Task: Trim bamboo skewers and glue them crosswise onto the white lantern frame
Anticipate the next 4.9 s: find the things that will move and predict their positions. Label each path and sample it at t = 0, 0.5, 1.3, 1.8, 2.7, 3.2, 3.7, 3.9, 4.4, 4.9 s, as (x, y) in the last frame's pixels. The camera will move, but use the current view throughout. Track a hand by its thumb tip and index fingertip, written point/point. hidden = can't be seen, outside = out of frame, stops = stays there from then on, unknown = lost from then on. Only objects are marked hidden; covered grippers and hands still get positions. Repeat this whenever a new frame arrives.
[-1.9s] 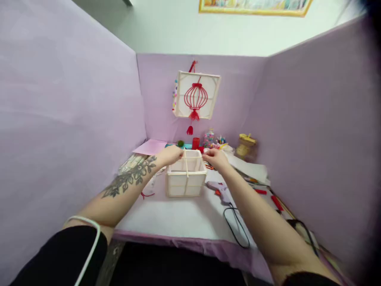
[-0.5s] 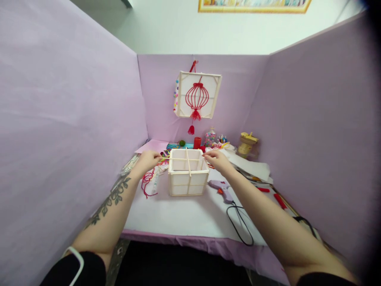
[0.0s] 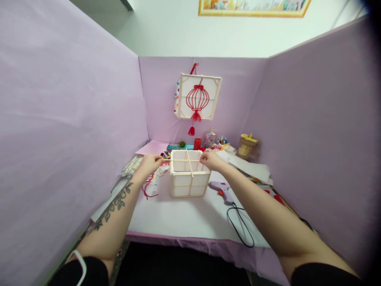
bamboo skewer: (183, 160) (183, 161) (188, 157) (187, 159) (187, 159) (195, 160) (179, 155) (171, 161) (163, 161) (198, 171)
black shears with red trim: hidden hidden hidden hidden hidden hidden (220, 166) (217, 165) (228, 159) (234, 214)
left hand: (164, 159)/(164, 163) (161, 159)/(163, 162) (169, 156)/(171, 157) (167, 159)/(170, 158) (167, 158)/(170, 159) (187, 159)/(187, 160) (170, 168)/(171, 171) (166, 173)/(167, 173) (161, 179)/(164, 181) (192, 189)/(194, 194)
right hand: (201, 162)/(201, 163) (202, 160)/(201, 160) (208, 159)/(206, 153) (206, 159)/(206, 160) (206, 159)/(208, 161) (206, 158)/(208, 162) (226, 165)/(227, 164) (220, 166)/(222, 164) (226, 156)/(225, 160) (222, 232)/(219, 228)

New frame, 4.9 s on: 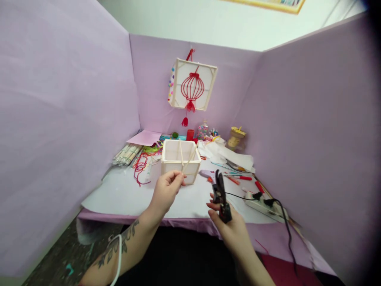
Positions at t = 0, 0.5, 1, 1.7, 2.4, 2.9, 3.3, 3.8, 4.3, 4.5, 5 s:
bamboo skewer: (190, 157) (190, 163) (194, 158) (200, 159) (197, 162) (195, 163) (195, 162) (193, 158) (199, 160) (202, 158) (200, 156)
black shears with red trim: (221, 195) (194, 197) (198, 198) (200, 194) (199, 194) (199, 195) (200, 194) (200, 192) (206, 193) (209, 193) (210, 192)
left hand: (184, 174)/(185, 178) (176, 173)/(178, 180) (180, 176)/(178, 180) (185, 179)/(186, 179) (185, 179)/(187, 181) (186, 179)/(184, 181) (186, 179)/(184, 181) (187, 176)/(185, 178) (190, 181)/(183, 182) (191, 180)/(186, 182) (191, 179)/(191, 187)
right hand: (209, 211)/(207, 208) (191, 216)/(187, 215) (195, 215)/(191, 207) (208, 213)/(204, 201) (208, 213)/(205, 204) (210, 213)/(207, 207) (211, 212)/(209, 206) (210, 210)/(209, 207) (223, 203)/(217, 198) (225, 202)/(219, 199) (224, 211)/(219, 206)

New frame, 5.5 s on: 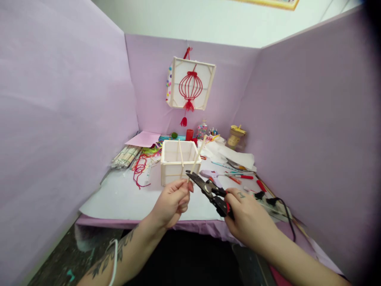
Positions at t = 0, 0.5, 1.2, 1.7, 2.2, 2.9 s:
bamboo skewer: (198, 156) (193, 157) (194, 160) (190, 154) (193, 166) (193, 172)
black shears with red trim: (211, 194) (208, 191) (211, 194) (211, 188) (205, 198) (203, 201)
left hand: (194, 186)/(189, 192) (188, 178)/(189, 186) (189, 186)/(186, 193) (185, 177)/(185, 181) (175, 178)/(177, 180) (175, 181)/(175, 183)
right hand: (230, 211)/(224, 205) (223, 205)/(222, 203) (234, 206)/(229, 203) (227, 201)/(221, 196) (210, 219)/(204, 214) (207, 225)/(201, 223)

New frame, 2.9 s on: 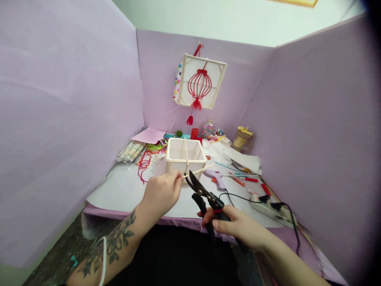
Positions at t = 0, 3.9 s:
bamboo skewer: (198, 170) (209, 149)
black shears with red trim: (208, 199) (224, 175)
left hand: (180, 178)/(180, 180) (191, 134)/(193, 127)
right hand: (211, 223)/(205, 221) (219, 188)/(221, 190)

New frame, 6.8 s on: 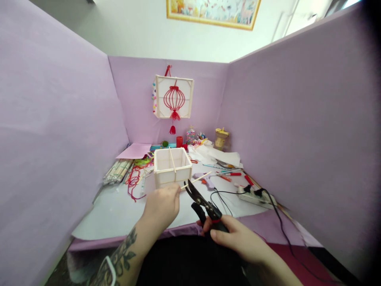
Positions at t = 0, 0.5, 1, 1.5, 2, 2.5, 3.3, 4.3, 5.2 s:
bamboo skewer: (196, 180) (199, 180) (197, 180) (195, 180) (196, 176) (197, 177) (194, 174) (194, 162) (189, 170)
black shears with red trim: (206, 207) (208, 209) (207, 208) (205, 210) (204, 207) (206, 207) (204, 205) (206, 197) (204, 198)
left hand: (176, 190)/(178, 194) (176, 191)/(179, 194) (178, 191)/(180, 195) (178, 193)/(180, 195) (179, 190)/(180, 193) (179, 189)/(180, 197) (179, 189)/(181, 190) (184, 186)/(184, 187) (191, 190)/(191, 196)
right hand: (210, 233)/(205, 231) (210, 232)/(212, 234) (208, 233)/(211, 233) (204, 232)/(209, 231) (204, 229)/(205, 229) (210, 232)/(207, 232) (204, 226)/(206, 224) (213, 213)/(206, 200) (217, 212)/(209, 205)

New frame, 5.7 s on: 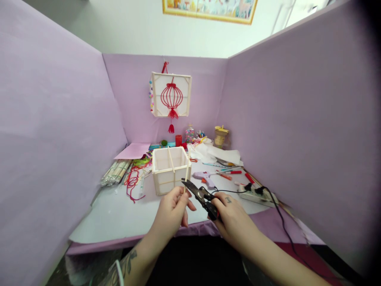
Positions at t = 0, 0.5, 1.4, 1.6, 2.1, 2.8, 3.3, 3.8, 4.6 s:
bamboo skewer: (188, 170) (178, 158) (191, 176) (191, 176) (191, 177) (190, 177) (188, 179) (189, 178) (195, 179)
black shears with red trim: (204, 199) (209, 199) (205, 208) (205, 208) (204, 208) (204, 207) (202, 208) (204, 208) (211, 210)
left hand: (190, 191)/(190, 197) (171, 181)/(174, 181) (175, 189)/(176, 192) (175, 189)/(176, 191) (175, 190)/(176, 191) (178, 189)/(178, 194) (177, 192)/(178, 198) (178, 191)/(179, 196) (180, 190)/(179, 200)
right hand: (216, 214)/(210, 208) (214, 217)/(206, 206) (209, 224)/(204, 228) (209, 223)/(204, 228) (210, 223)/(204, 228) (208, 222)/(209, 229) (203, 226)/(208, 233) (204, 225)/(209, 231) (225, 242)/(218, 232)

